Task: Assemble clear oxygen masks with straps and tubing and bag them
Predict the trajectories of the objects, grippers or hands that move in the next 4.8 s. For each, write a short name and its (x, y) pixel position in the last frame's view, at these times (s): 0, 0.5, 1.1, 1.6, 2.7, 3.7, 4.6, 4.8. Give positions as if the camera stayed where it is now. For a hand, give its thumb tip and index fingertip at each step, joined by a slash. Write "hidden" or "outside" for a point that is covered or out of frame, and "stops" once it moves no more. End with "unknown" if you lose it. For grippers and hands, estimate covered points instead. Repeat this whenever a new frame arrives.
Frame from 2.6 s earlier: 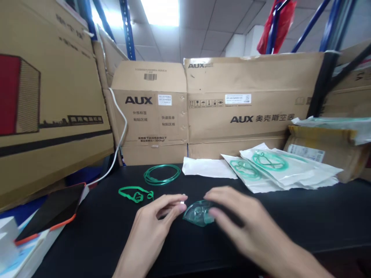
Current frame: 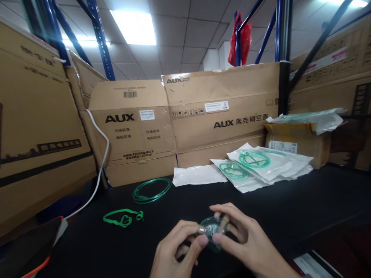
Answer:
clear green oxygen mask: (212, 231) (214, 233) (210, 231) (209, 232) (220, 247) (217, 256) (218, 261) (218, 260)
small metal nose clip: hidden (202, 234) (208, 236) (208, 240) (216, 253) (218, 263) (218, 270) (219, 269)
right hand: (212, 237)/(208, 213) (211, 239)/(212, 230) (210, 240)/(215, 240) (211, 242)/(214, 243) (217, 265)/(220, 258) (216, 270)/(219, 269) (215, 275)/outside outside/(219, 268)

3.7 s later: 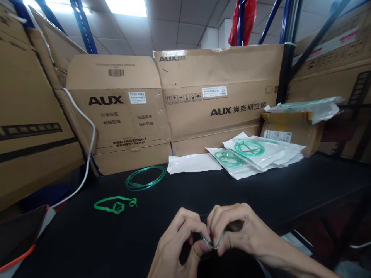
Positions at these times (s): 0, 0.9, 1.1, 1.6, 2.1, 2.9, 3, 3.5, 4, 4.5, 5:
clear green oxygen mask: (212, 239) (213, 244) (213, 243) (215, 240) (214, 245) (216, 242) (216, 241) (214, 236) (210, 216) (209, 222) (213, 222)
small metal nose clip: (213, 246) (213, 252) (214, 251) (217, 251) (215, 253) (216, 253) (216, 255) (216, 255) (201, 219) stops
green elastic strap: (115, 204) (115, 204) (115, 204) (115, 204) (115, 204) (115, 204) (115, 204) (115, 204) (115, 204) (115, 204) (107, 203)
left hand: (206, 236)/(209, 245) (207, 239)/(211, 247) (205, 237)/(209, 243) (206, 238)/(211, 251) (220, 263)/(213, 248) (204, 242)/(213, 253) (204, 243)/(213, 256) (197, 245)/(213, 258) (199, 230)/(207, 233) (198, 229)/(206, 222) (119, 213)/(128, 194)
right hand: (211, 253)/(214, 253) (210, 258)/(216, 262) (212, 263)/(214, 250) (216, 249)/(211, 237) (217, 240)/(213, 239) (217, 258)/(217, 245) (216, 261)/(216, 248) (216, 261)/(219, 250) (211, 236)/(208, 213) (208, 228)/(196, 218) (211, 218)/(203, 216)

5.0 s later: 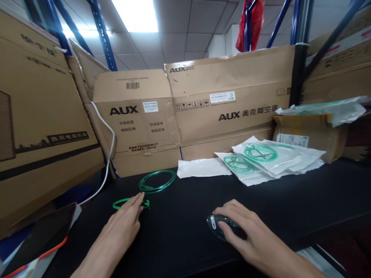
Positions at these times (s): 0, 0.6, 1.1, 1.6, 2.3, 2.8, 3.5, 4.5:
clear green oxygen mask: (223, 227) (225, 224) hidden hidden (226, 222) (216, 211) (215, 216) (216, 231)
green elastic strap: (125, 203) (169, 216) (174, 218) (184, 212) stops
left hand: (135, 213)/(143, 195) (183, 228)/(189, 209) (184, 231)/(193, 213) (191, 225)/(197, 211) (196, 224)/(198, 227) (201, 221)/(200, 225) (200, 225)/(202, 228) (200, 227)/(205, 226)
right hand: (221, 223)/(213, 220) (222, 221)/(213, 217) (191, 229)/(194, 225) (200, 223)/(196, 223) (224, 226)/(215, 204) (220, 206)/(216, 201) (218, 212)/(217, 206) (220, 227)/(215, 216)

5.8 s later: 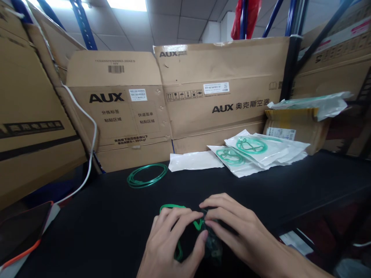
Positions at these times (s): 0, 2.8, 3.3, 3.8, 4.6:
clear green oxygen mask: (212, 241) (196, 217) stops
green elastic strap: (180, 215) (171, 215) (175, 217) stops
left hand: (197, 230)/(202, 218) (175, 227)/(175, 233) (175, 219)/(174, 224) (175, 217)/(176, 225) (159, 225)/(166, 224)

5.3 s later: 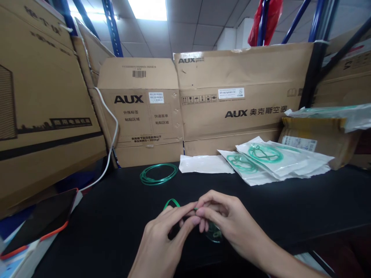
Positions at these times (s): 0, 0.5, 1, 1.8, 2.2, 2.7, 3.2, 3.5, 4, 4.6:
clear green oxygen mask: (213, 231) (213, 231) (209, 220) (211, 217) (212, 218) (208, 217) (208, 214) (207, 211) (209, 210) (204, 216)
green elastic strap: (174, 205) (183, 228) (182, 222) (192, 234) (192, 235) (192, 237) (196, 235) (201, 234) (202, 233) (200, 224)
left hand: (195, 219)/(198, 205) (195, 218)/(198, 214) (191, 216)/(193, 220) (197, 221)/(197, 227) (199, 223)/(200, 233) (201, 226)/(203, 230) (202, 225)/(199, 218) (204, 232)/(206, 217) (204, 230)/(209, 225) (198, 229)/(199, 221)
right hand: (194, 208)/(197, 215) (195, 217)/(197, 218) (229, 248)/(201, 224) (210, 221)/(204, 206) (209, 221)/(201, 202) (211, 222)/(209, 224) (208, 226)/(208, 228) (210, 224)/(208, 227) (211, 227)/(211, 231) (231, 198)/(230, 203)

